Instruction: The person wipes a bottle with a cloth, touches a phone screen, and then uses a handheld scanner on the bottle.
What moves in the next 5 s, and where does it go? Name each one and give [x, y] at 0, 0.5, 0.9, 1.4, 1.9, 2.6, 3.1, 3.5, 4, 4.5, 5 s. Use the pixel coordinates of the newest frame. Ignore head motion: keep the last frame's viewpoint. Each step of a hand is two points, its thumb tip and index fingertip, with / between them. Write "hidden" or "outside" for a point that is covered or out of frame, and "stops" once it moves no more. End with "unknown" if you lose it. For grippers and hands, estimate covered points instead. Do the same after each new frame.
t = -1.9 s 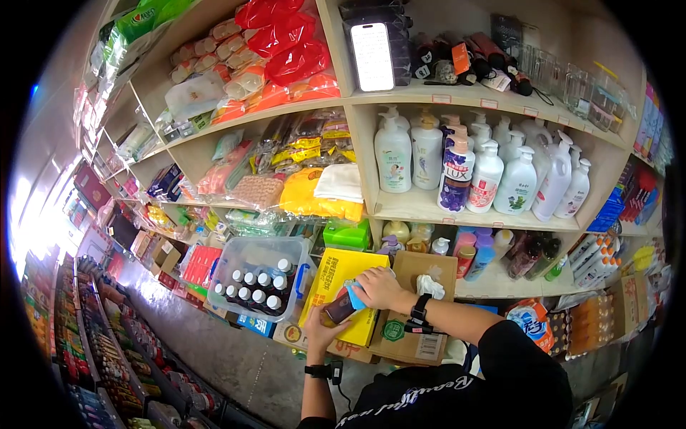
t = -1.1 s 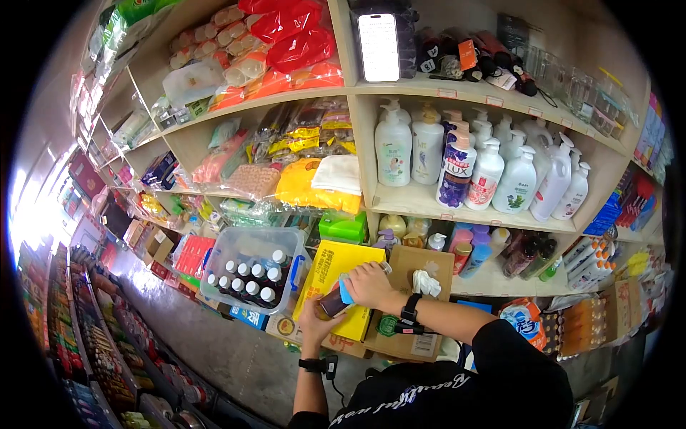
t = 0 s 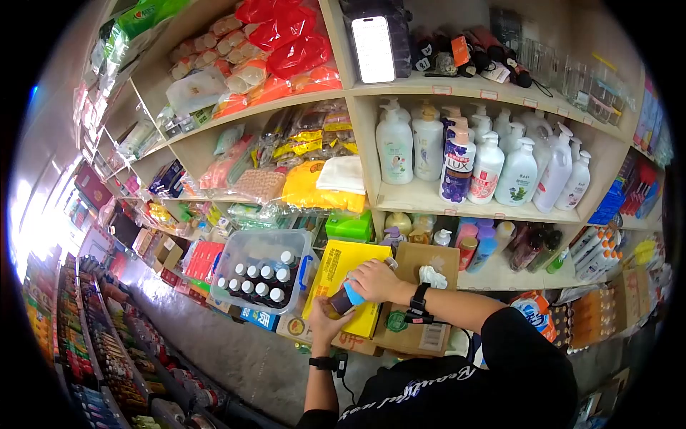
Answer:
dark drink bottle: [352, 293] [350, 292] [349, 293] [351, 292] [362, 282] stops
blue cloth: [354, 292] [354, 287] [351, 292] [350, 289] [332, 304] stops
left hand: [354, 310]/[327, 300] [344, 307]/[328, 301] [341, 304]/[327, 293] [347, 310]/[328, 296] [346, 310]/[328, 300] [348, 311]/[328, 302] [348, 310]/[328, 302] [347, 309]/[328, 302] [347, 310]/[328, 302] [350, 312]/[328, 302] [353, 311]/[329, 303]
right hand: [352, 284]/[356, 279] [353, 279]/[358, 276] [349, 284]/[357, 282] [348, 280]/[356, 278] [330, 294]/[341, 290] [332, 296]/[341, 292] unknown

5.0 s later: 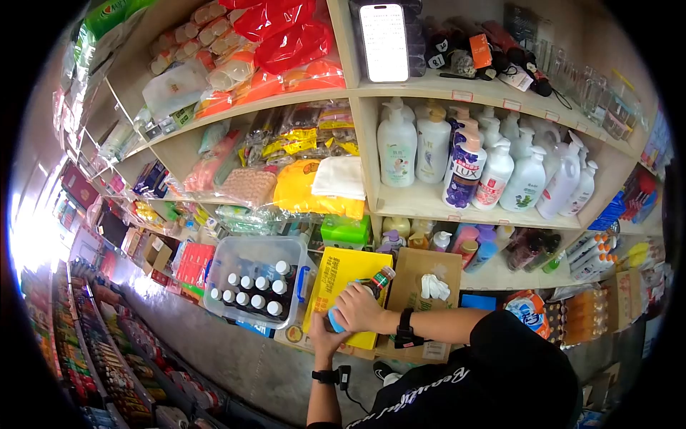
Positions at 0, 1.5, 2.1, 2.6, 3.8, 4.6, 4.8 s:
dark drink bottle: [362, 292] [364, 294] [364, 293] [360, 296] [349, 308] [359, 314] [364, 320]
blue cloth: [337, 320] [350, 307] [351, 307] [342, 321] [358, 298] [368, 303] [377, 312]
left hand: [355, 324]/[330, 316] [353, 322]/[330, 315] [354, 324]/[331, 317] [353, 324]/[330, 316] [354, 325]/[331, 314] [364, 332]/[341, 316] [379, 328]/[354, 308]
right hand: [334, 313]/[343, 306] [411, 95]/[407, 65] [407, 101]/[405, 67] [346, 322]/[335, 303] [349, 302]/[359, 286] [359, 298]/[376, 291] [372, 305]/[387, 297]

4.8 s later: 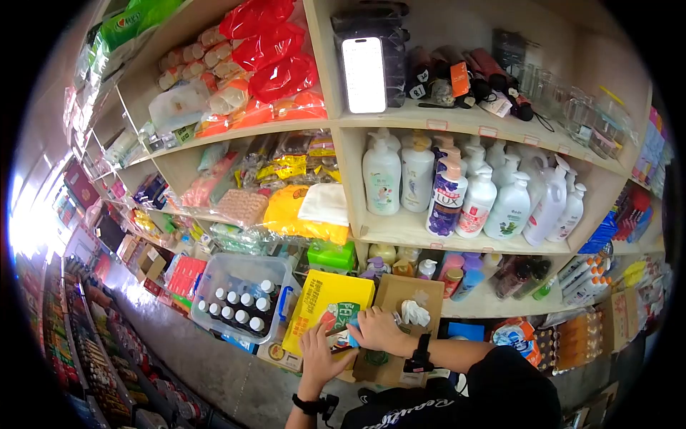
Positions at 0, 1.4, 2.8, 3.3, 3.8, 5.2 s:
dark drink bottle: [340, 340] [353, 333] [354, 334] [362, 347] [363, 349] [360, 336]
blue cloth: [354, 334] [365, 331] [367, 334] [388, 341] [388, 341] [380, 332]
left hand: [354, 348]/[330, 328] [338, 322]/[336, 330] [342, 320]/[339, 326] [341, 341]/[343, 337] [346, 351]/[346, 345] [345, 330]/[341, 331]
right hand: [349, 327]/[365, 320] [359, 325]/[378, 324] [363, 326]/[381, 331] [363, 329]/[370, 335] [364, 328]/[379, 334] [372, 317]/[373, 318]

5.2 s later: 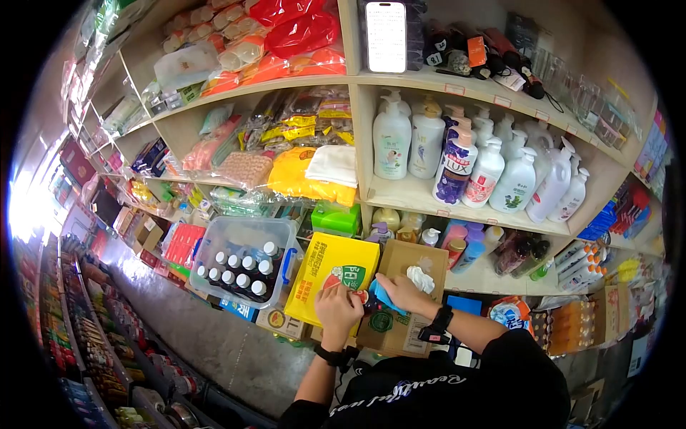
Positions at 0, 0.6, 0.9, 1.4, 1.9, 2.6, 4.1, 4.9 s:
blue cloth: [386, 297] [389, 301] [389, 297] [393, 301] [370, 299] [385, 303] stops
right hand: [378, 281]/[378, 283] [395, 277]/[377, 289] [391, 276]/[385, 283] [373, 284]/[387, 290] [360, 293]/[379, 297] [372, 291]/[373, 288] stops

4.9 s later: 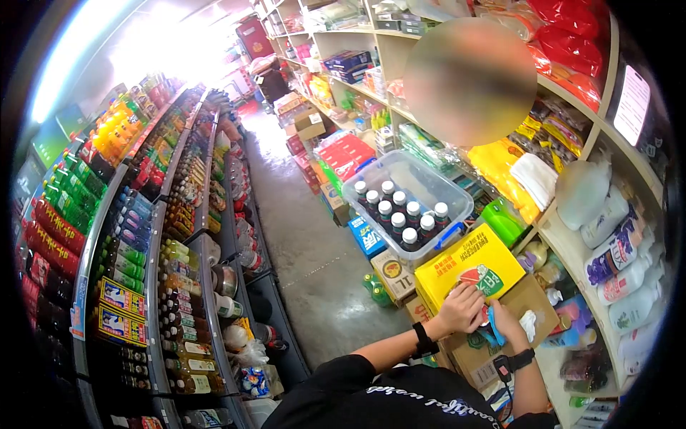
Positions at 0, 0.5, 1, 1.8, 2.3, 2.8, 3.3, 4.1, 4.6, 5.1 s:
blue cloth: [494, 326] [495, 330] [492, 334] [490, 330] [489, 335] [486, 329] [493, 336] [499, 339] [492, 333] [499, 336]
right hand: [490, 308]/[488, 305] [488, 304]/[475, 311] [494, 314]/[496, 318] [489, 308]/[485, 311] [492, 318]/[494, 313] [496, 313]/[499, 325] [496, 316]/[494, 314] [508, 311]/[496, 318] [497, 309]/[500, 323] [497, 309]/[484, 314]

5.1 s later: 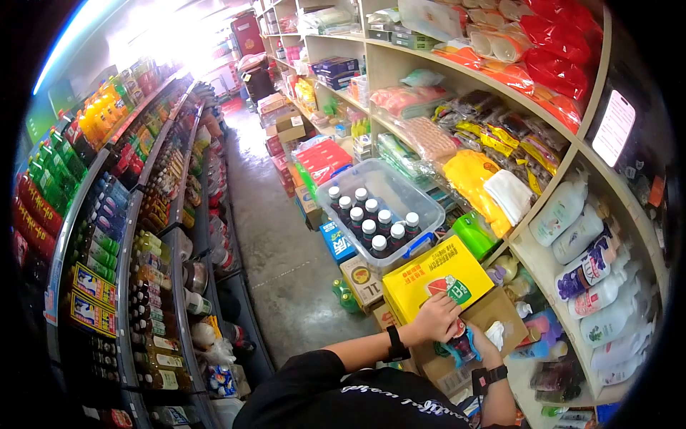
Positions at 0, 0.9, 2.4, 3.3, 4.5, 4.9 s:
dark drink bottle: [457, 336] [441, 312] [436, 321] stops
blue cloth: [466, 345] [452, 359] [464, 324] [458, 319] [457, 338] [464, 342]
left hand: [456, 322]/[455, 313] [445, 307]/[438, 293] [456, 331]/[459, 308] [451, 335]/[452, 311] [442, 343]/[452, 320] [445, 343]/[456, 320]
right hand: [465, 319]/[452, 323] [451, 334]/[456, 351] [479, 302]/[474, 321] [475, 301]/[470, 316] [480, 319]/[473, 334] [483, 322]/[476, 338]

